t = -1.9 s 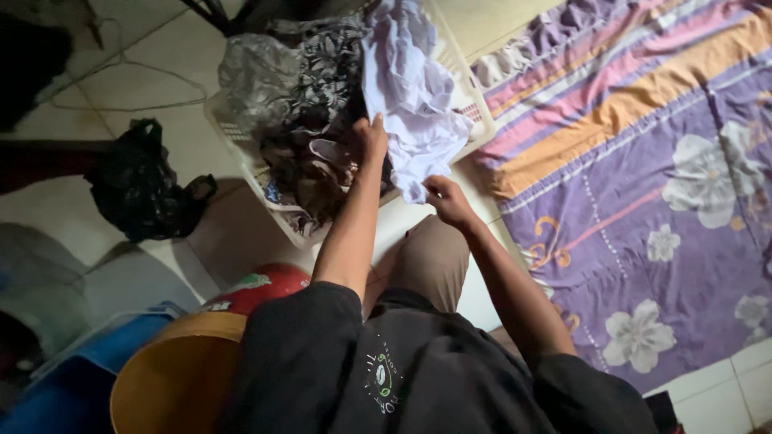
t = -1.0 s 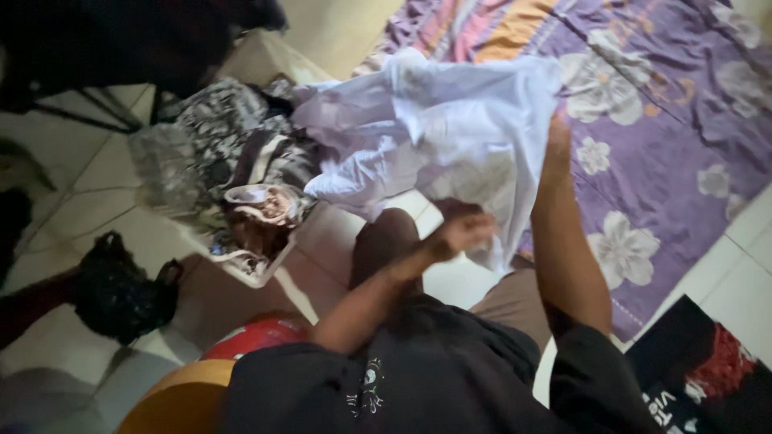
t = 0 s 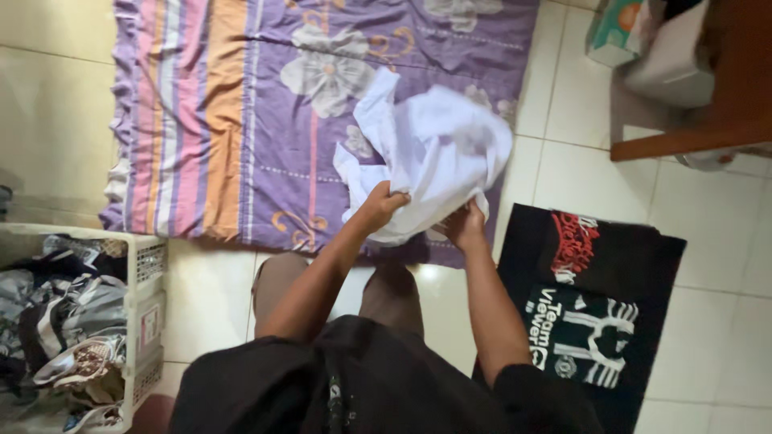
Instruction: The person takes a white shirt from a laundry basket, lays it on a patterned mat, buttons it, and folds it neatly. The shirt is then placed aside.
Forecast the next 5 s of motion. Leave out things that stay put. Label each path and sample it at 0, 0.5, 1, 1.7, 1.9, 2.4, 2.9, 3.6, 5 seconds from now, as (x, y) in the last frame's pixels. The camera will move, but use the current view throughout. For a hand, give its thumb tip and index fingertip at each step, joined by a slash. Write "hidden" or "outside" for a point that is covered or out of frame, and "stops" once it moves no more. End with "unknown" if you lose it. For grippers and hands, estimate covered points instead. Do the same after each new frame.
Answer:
white button-up shirt: (428, 157) (427, 86) (327, 28) (343, 51) (330, 80) (316, 130) (304, 124) (321, 119) (322, 91)
left hand: (408, 198)/(413, 199) (357, 119)/(336, 82) outside (213, 11)/outside (193, 66)/(178, 61) (336, 201)/(339, 183) (301, 168)/(308, 159) (323, 204)/(330, 187) (257, 91)/(254, 92)
right hand: (472, 196)/(446, 197) (409, 122)/(414, 140) (397, 61)/(389, 73) (469, 33)/(465, 25) (434, 115)/(421, 99) (357, 203)/(352, 190) (409, 160)/(408, 158) (344, 111)/(338, 110) (399, 65)/(398, 59)

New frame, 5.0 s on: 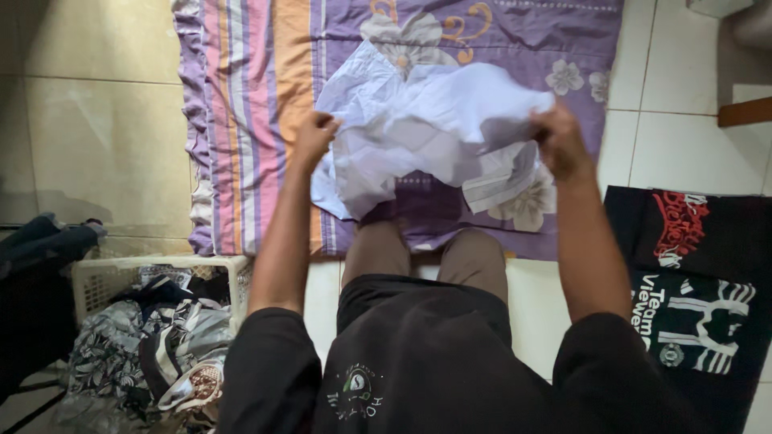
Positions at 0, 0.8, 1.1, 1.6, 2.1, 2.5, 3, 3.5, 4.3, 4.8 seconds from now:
white button-up shirt: (422, 127) (426, 124) (412, 115) (417, 111) (428, 119) (372, 134) (393, 157) (411, 191) (433, 181) (402, 144)
left hand: (339, 123)/(333, 121) (354, 154)/(333, 134) (349, 138)/(333, 138) (395, 117)/(398, 95) (447, 213)/(470, 200) (236, 84)/(243, 90) (391, 102)/(386, 98) (356, 143)/(364, 129) (358, 168)/(345, 150) (310, 82)/(294, 74)
right hand: (534, 107)/(529, 96) (466, 226)/(467, 222) (473, 232)/(479, 238) (370, 123)/(362, 118) (359, 125)/(353, 118) (431, 115)/(422, 110) (406, 152)/(421, 94) (433, 132)/(434, 129) (588, 101)/(578, 111) (502, 67)/(503, 62)

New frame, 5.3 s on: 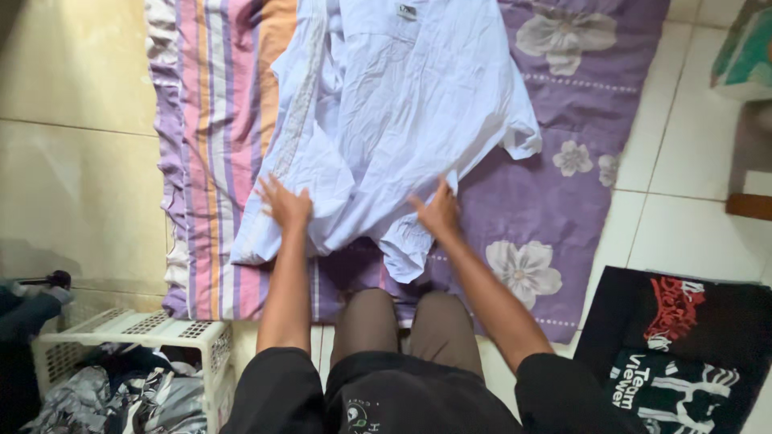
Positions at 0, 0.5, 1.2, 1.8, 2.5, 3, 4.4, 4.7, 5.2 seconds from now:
white button-up shirt: (392, 121) (396, 128) (418, 155) (427, 160) (410, 194) (407, 183) (396, 213) stops
left hand: (307, 190)/(266, 174) (282, 225)/(239, 231) (399, 280)/(388, 266) (389, 295)/(392, 260) (330, 375)/(340, 356) (373, 224)/(360, 214) (377, 264)/(364, 268) (379, 224)/(389, 211) (371, 155)/(378, 149)
right hand: (409, 198)/(442, 174) (419, 237)/(416, 229) (445, 283)/(449, 273) (422, 224)/(420, 232) (409, 297)/(406, 285) (408, 196)/(418, 191) (435, 272)/(441, 263) (403, 228)/(403, 208) (442, 156)/(441, 137)

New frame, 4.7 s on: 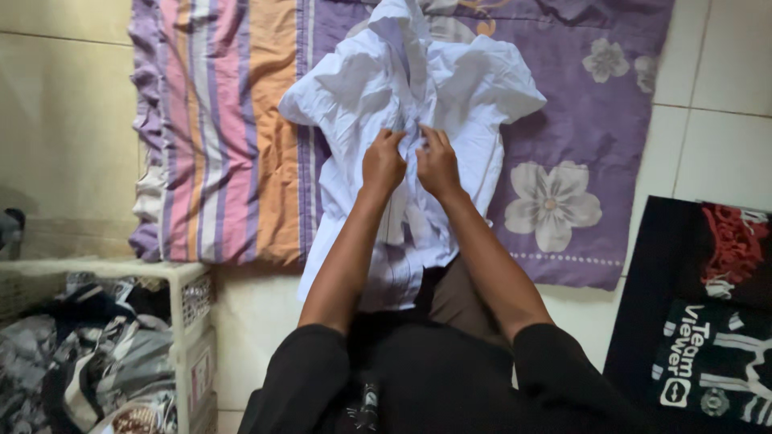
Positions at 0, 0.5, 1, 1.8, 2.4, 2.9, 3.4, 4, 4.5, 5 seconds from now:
white button-up shirt: (410, 139) (412, 151) (415, 145) (409, 136) (401, 134) (414, 204) (411, 190) (454, 79) outside outside
left hand: (394, 148)/(405, 133) (382, 84)/(390, 77) (396, 74)/(406, 49) (401, 97)/(396, 91) (399, 98)/(395, 90) (411, 173)/(406, 169) (408, 150)/(403, 139) outside outside outside
right hand: (420, 149)/(419, 127) (458, 83)/(456, 61) (436, 97)/(454, 73) (415, 101)/(420, 101) (414, 96)/(412, 98) (421, 161)/(419, 164) (416, 144)/(419, 143) outside outside outside

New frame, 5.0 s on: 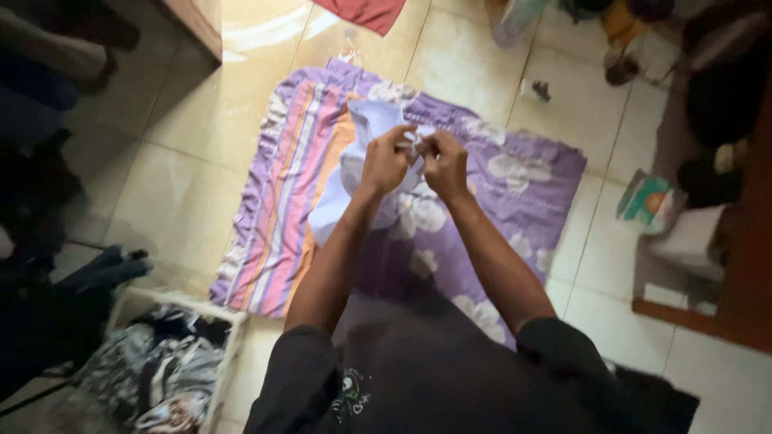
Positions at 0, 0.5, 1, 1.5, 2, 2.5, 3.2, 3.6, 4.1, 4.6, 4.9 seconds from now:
white button-up shirt: (368, 169) (365, 156) (383, 153) (375, 161) (376, 142) (392, 157) (391, 156) (385, 158) (386, 156) stops
left hand: (411, 149)/(416, 125) (406, 140)/(411, 134) (401, 121)/(408, 108) (398, 111)/(403, 91) (398, 142)/(386, 125) (388, 117)/(386, 120) (387, 127)/(395, 123) (402, 147)/(407, 130) (412, 144)/(409, 136) (409, 143)/(411, 132) (407, 140)/(408, 134)
right hand: (423, 142)/(424, 140) (424, 142)/(422, 138) (401, 134)/(407, 115) (403, 146)/(405, 143) (413, 136)/(411, 131) (430, 146)/(433, 149) (433, 163)/(431, 162) (422, 148)/(420, 148) (416, 146)/(417, 146) stops

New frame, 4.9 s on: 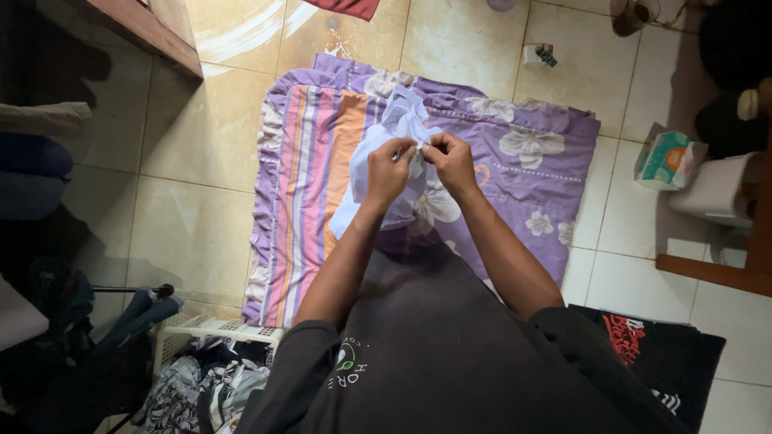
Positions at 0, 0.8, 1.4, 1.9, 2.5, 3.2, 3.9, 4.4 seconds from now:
left hand: (413, 149)/(413, 142) (409, 143)/(406, 143) (414, 146)/(415, 142) (408, 139)/(412, 144) (412, 140)/(411, 144) (406, 141)/(401, 143) (419, 117)/(414, 116) (406, 100)/(404, 95)
right hand: (424, 148)/(423, 148) (418, 143)/(419, 141) (423, 144)/(426, 144) (413, 148)/(419, 147) (420, 142)/(423, 142) (414, 143)/(415, 144) (413, 134)/(418, 123) (420, 146)/(432, 132)

